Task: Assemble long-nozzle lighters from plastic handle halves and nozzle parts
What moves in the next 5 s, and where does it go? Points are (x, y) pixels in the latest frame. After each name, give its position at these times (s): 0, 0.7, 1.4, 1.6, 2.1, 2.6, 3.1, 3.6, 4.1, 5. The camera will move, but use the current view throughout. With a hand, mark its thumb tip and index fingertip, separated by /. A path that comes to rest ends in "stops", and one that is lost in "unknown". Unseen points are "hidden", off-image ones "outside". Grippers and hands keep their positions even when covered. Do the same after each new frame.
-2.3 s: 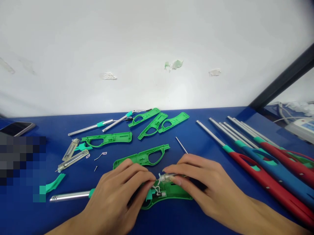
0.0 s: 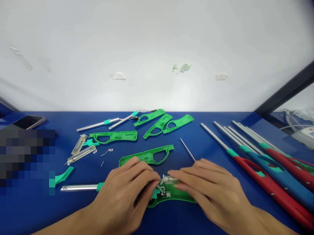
green handle half with metal nozzle and trigger: (158, 195) (158, 195) (158, 197) (158, 197) (158, 198) (160, 198) (158, 196) (162, 195) (165, 196) (162, 191)
clear plastic fuel tank: (171, 180) (172, 179) (171, 181) (171, 181) (171, 181) (173, 179) (175, 184) (176, 187) (178, 189) (179, 185)
left hand: (154, 179)/(162, 184) (154, 177)/(161, 182) (153, 180)/(161, 187) (154, 180)/(161, 187) (153, 180)/(160, 187) (156, 185)/(167, 182) (161, 194)/(167, 186) (163, 195)/(170, 191) (164, 198)/(171, 193) (166, 201)/(168, 187)
right hand: (183, 180)/(172, 177) (182, 182)/(172, 176) (182, 184)/(171, 178) (182, 184)/(170, 178) (184, 186)/(171, 180) (182, 180)/(171, 177) (184, 182)/(175, 185) (185, 188)/(176, 190) (197, 185)/(176, 185) (185, 176)/(174, 173)

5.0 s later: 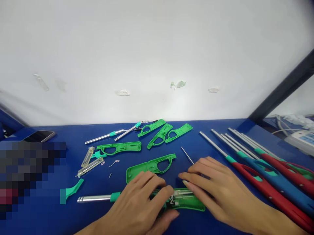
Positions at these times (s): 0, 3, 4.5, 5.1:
green handle half with metal nozzle and trigger: (169, 200) (153, 199) stops
green handle cover half: (150, 167) (133, 145) (145, 164) (153, 164)
left hand: (174, 209)/(174, 196) (141, 153)/(141, 144) (136, 161)/(131, 156) (123, 171)/(135, 163)
right hand: (190, 184)/(179, 182) (181, 163)/(181, 149) (181, 171)/(173, 168) (188, 162)/(179, 156)

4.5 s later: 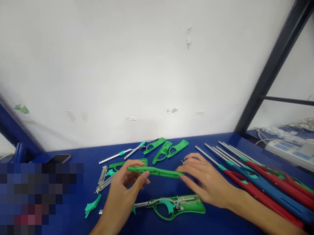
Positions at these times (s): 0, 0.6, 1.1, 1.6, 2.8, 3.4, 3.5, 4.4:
green handle half with metal nozzle and trigger: (162, 205) (162, 205) (162, 205) (162, 205) (165, 206) (167, 209) (167, 212) (168, 212)
green handle cover half: (155, 172) (161, 172) (161, 168) (163, 171) (177, 180) (175, 196) (175, 203) (175, 209)
left hand: (149, 168)/(144, 166) (139, 178)/(147, 172) (135, 170)/(133, 157) (142, 177)/(141, 171) (156, 208)/(169, 193) (154, 206)/(166, 202) (155, 206)/(165, 206) (154, 201)/(163, 204)
right hand: (182, 176)/(176, 174) (186, 169)/(180, 164) (187, 169)/(180, 165) (178, 180)/(173, 158) (178, 189)/(178, 195) (181, 196)/(181, 208) (183, 200)/(179, 210) (181, 201)/(172, 204)

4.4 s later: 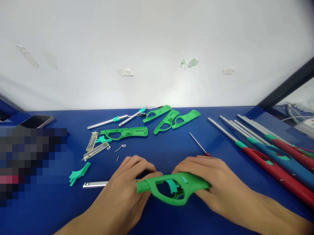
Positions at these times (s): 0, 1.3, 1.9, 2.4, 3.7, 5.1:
green handle half with metal nozzle and trigger: (169, 189) (157, 183) (158, 185) (160, 185) (162, 183) (164, 187)
green handle cover half: (177, 186) (176, 184) (177, 185) (179, 185) (176, 179) (175, 182)
left hand: (152, 176)/(164, 180) (137, 181)/(153, 171) (141, 183)/(155, 175) (142, 183)/(158, 176) (145, 192)/(154, 174) (153, 185)/(155, 177)

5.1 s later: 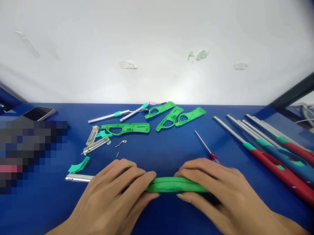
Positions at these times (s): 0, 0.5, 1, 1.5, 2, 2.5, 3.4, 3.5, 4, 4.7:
green handle half with metal nozzle and trigger: (164, 188) (163, 195) (164, 187) (162, 174) (163, 178) (165, 182) (165, 188) stops
green handle cover half: (177, 182) (174, 191) (176, 193) (177, 179) (181, 180) (182, 183) (182, 188) (182, 188) (182, 186) (182, 185)
left hand: (153, 185)/(156, 176) (155, 187)/(158, 188) (154, 187)/(160, 176) (143, 175)/(152, 165) (130, 176)/(150, 166) (141, 181)/(153, 172) (146, 178)/(158, 180) (145, 178)/(158, 180) (145, 178)/(153, 186) (147, 177)/(156, 189)
right hand: (184, 193)/(178, 181) (189, 197)/(178, 189) (187, 188)/(177, 180) (190, 178)/(181, 172) (185, 186)/(174, 171) (181, 196)/(176, 172) (174, 200)/(171, 182) (175, 200)/(172, 181) (176, 203)/(173, 180) (178, 198)/(173, 178)

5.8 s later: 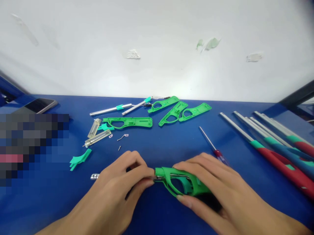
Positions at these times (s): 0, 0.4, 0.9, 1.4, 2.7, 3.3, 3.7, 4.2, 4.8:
green handle half with metal nozzle and trigger: (167, 184) (168, 183) (167, 183) (166, 183) (167, 182) (167, 181) (167, 182) (169, 181) (170, 171)
left hand: (146, 171)/(155, 183) (149, 171)/(158, 180) (148, 170)/(158, 170) (147, 171)/(159, 173) (148, 173)/(162, 175) (157, 176)/(161, 169) (147, 172)/(161, 174) (153, 174)/(163, 172) (145, 171)/(154, 168)
right hand: (181, 193)/(175, 172) (179, 192)/(175, 176) (180, 195)/(173, 174) (188, 198)/(177, 172) (184, 191)/(173, 172) (186, 197)/(175, 171) (185, 194)/(174, 171) (183, 193)/(173, 171) (189, 182)/(183, 174)

